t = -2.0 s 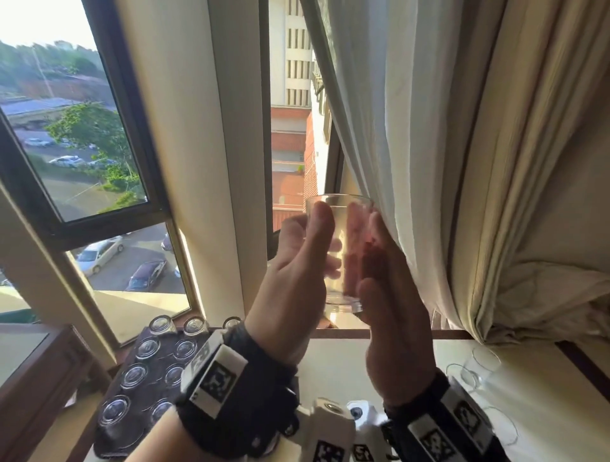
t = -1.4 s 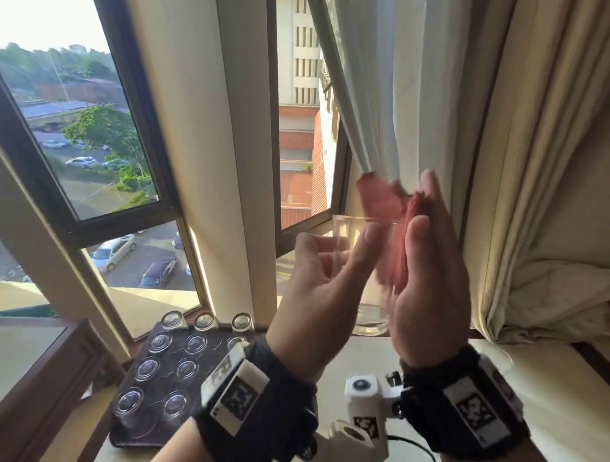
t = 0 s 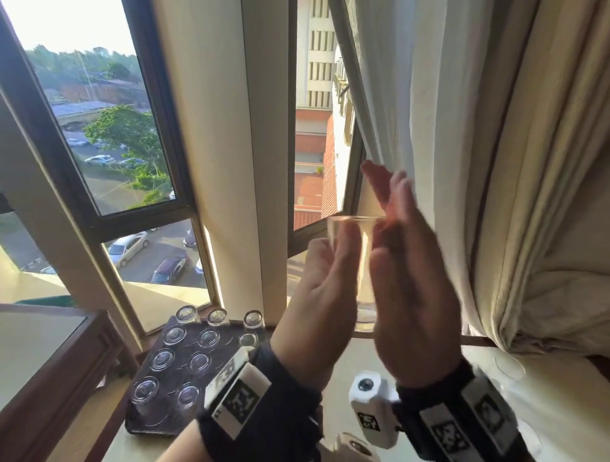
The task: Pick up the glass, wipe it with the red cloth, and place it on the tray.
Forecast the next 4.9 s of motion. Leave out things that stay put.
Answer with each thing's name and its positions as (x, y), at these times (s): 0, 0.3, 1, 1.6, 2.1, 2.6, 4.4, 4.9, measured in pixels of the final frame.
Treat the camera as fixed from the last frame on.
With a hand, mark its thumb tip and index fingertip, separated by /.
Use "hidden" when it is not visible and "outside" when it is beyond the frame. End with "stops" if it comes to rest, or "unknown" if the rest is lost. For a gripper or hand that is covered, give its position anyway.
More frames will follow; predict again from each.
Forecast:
clear drinking glass: (358, 269) (368, 283) (337, 243) (364, 262) (367, 260) (374, 267) (359, 249) (364, 254)
red cloth: (383, 205) (390, 232) (364, 252) (386, 239) (394, 229) (402, 218) hidden hidden
left hand: (355, 226)/(366, 247) (365, 245)/(366, 254) (324, 194)/(329, 214) (347, 220)/(368, 232) (346, 220)/(374, 229) (373, 225)/(385, 237) (342, 209)/(366, 221) unknown
right hand: (377, 248)/(403, 190) (407, 236)/(437, 184) (367, 285)/(381, 233) (397, 235)/(418, 192) unknown

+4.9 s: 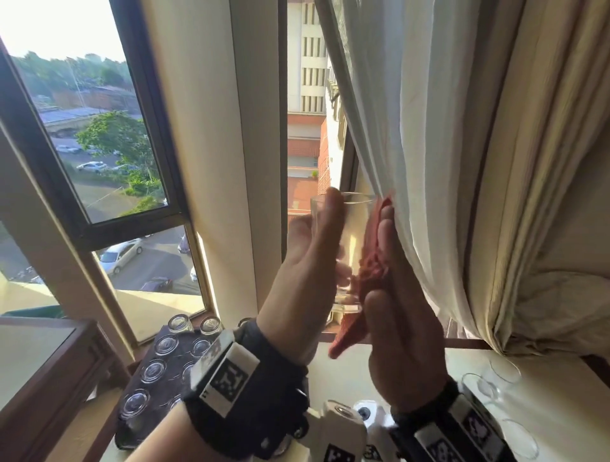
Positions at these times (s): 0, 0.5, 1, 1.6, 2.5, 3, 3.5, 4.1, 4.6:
clear drinking glass: (354, 262) (360, 268) (366, 280) (366, 268) (354, 249) (348, 248) (342, 270) (322, 260) (344, 281)
red cloth: hidden (379, 272) (394, 248) (395, 224) (383, 253) (371, 297) (379, 256) (358, 278) (390, 262)

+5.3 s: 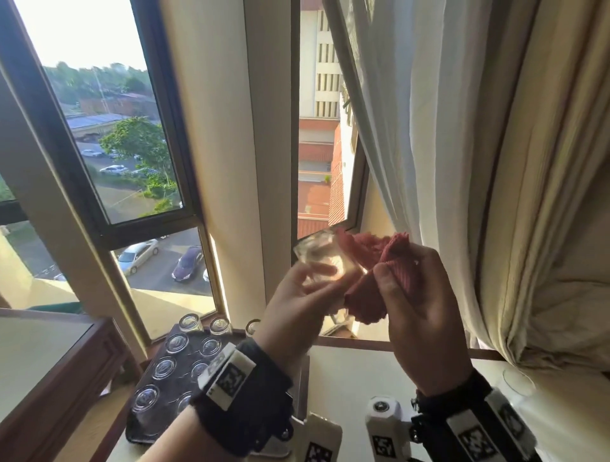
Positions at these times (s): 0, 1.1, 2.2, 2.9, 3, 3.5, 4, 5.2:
clear drinking glass: (329, 267) (336, 225) (334, 232) (339, 230) (341, 233) (345, 225) (331, 222) (363, 241)
red cloth: (378, 272) (334, 267) (326, 231) (333, 257) (334, 259) (334, 232) (335, 231) (346, 229)
left hand: (355, 282)/(340, 274) (341, 230)/(354, 260) (334, 223)/(344, 242) (334, 225)/(348, 249) (335, 230)/(353, 256) (344, 224)/(354, 240) (329, 213)/(344, 238) (381, 234)/(378, 255)
right hand: (380, 268)/(386, 248) (348, 280)/(343, 246) (337, 260)/(319, 239) (316, 297)/(322, 246) (319, 292)/(327, 238) (343, 284)/(331, 229) (336, 283)/(322, 239) (357, 292)/(362, 241)

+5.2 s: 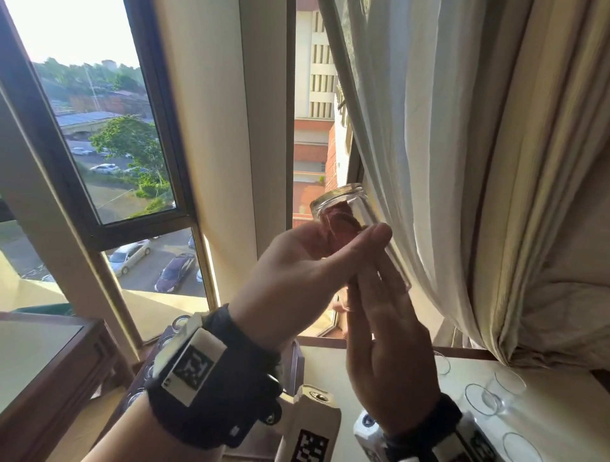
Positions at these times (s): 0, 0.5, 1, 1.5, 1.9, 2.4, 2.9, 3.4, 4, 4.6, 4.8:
clear drinking glass: (360, 244) (348, 245) (338, 241) (337, 252) (342, 244) (378, 259) (353, 258) (357, 243) (356, 251) (367, 248) (354, 243)
red cloth: (343, 231) (338, 234) (334, 231) (333, 246) (357, 258) (362, 241) (335, 241) (350, 249) (358, 255) (358, 254) (349, 241)
left hand: (378, 237)/(374, 258) (343, 230)/(363, 235) (331, 225)/(346, 234) (333, 237)/(345, 245) (341, 246)/(345, 235) (378, 248)/(371, 253) (365, 238)/(353, 260) (347, 228)/(350, 237) (346, 242)/(352, 240) (366, 233)/(369, 249) (345, 228)/(351, 244)
right hand: (354, 294)/(359, 243) (350, 266)/(349, 222) (347, 260)/(332, 221) (345, 273)/(322, 239) (378, 260)/(359, 251) (356, 298)/(357, 244) (344, 317)/(337, 263) (335, 291)/(344, 240) (387, 258)/(355, 248) (320, 304)/(347, 217) (325, 302)/(339, 219)

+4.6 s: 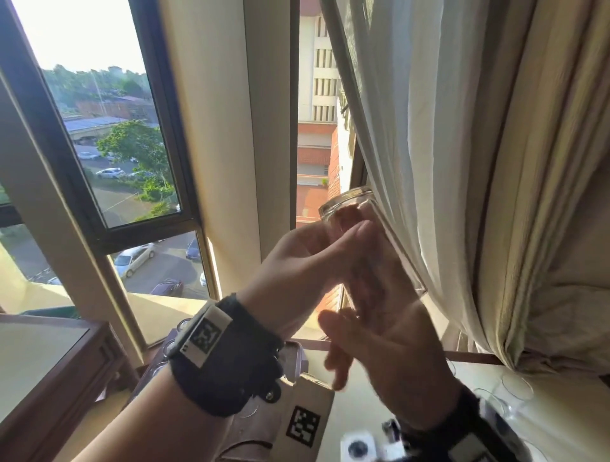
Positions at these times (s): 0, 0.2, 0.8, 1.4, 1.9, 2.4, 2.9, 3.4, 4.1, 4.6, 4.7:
clear drinking glass: (372, 251) (358, 246) (277, 263) (224, 402) (232, 422) stops
red cloth: (363, 257) (353, 244) (285, 285) (261, 413) (281, 451) (350, 446) outside outside outside (430, 389) (408, 367)
clear drinking glass: (440, 373) (440, 373) (440, 373) (440, 373) (440, 373) (440, 373) (440, 373) (440, 373) (439, 376) (396, 361) (372, 349)
left hand: (371, 236)/(373, 252) (349, 232)/(356, 247) (258, 249)/(282, 249) (239, 410)/(219, 380) (245, 426)/(228, 401) (259, 408)/(236, 387) (397, 389)/(383, 378) (453, 392)/(420, 346) (454, 374)/(423, 361) (404, 334)/(397, 337) (379, 322)/(364, 320)
right hand: (325, 307)/(351, 220) (330, 305)/(344, 222) (293, 306)/(289, 275) (263, 418)/(264, 403) (295, 431)/(289, 436) (368, 420)/(353, 424) (475, 450)/(466, 435) outside (582, 448)/(596, 451) (448, 374)/(435, 352) (430, 345)/(418, 326)

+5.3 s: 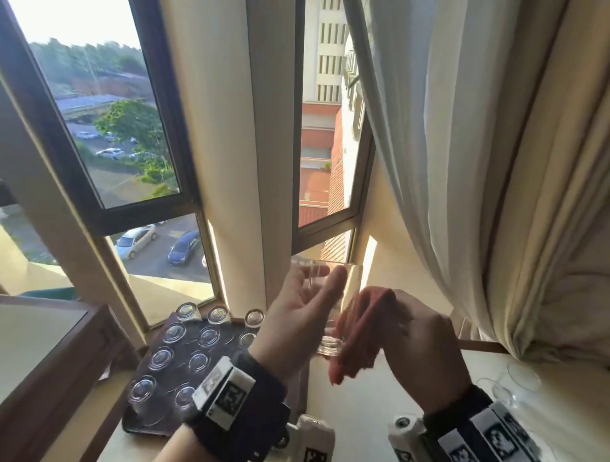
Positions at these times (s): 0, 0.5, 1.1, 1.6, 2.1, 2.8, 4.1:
red cloth: (360, 333) (378, 303) (431, 261) (399, 293) (384, 314) (415, 280) (412, 307)
clear drinking glass: (326, 307) (357, 292) (395, 302) (381, 273) (361, 253) (381, 287) (393, 278)
left hand: (342, 273)/(334, 274) (367, 260)/(361, 259) (403, 253)/(397, 262) (381, 233)/(391, 245) (377, 198)/(375, 219) (382, 245)/(392, 249) (386, 240)/(395, 240)
right hand: (371, 303)/(370, 317) (386, 317)/(366, 277) (438, 276)/(434, 222) (397, 281)/(414, 219) (385, 315)/(374, 257) (434, 274)/(438, 213) (445, 305)/(426, 245)

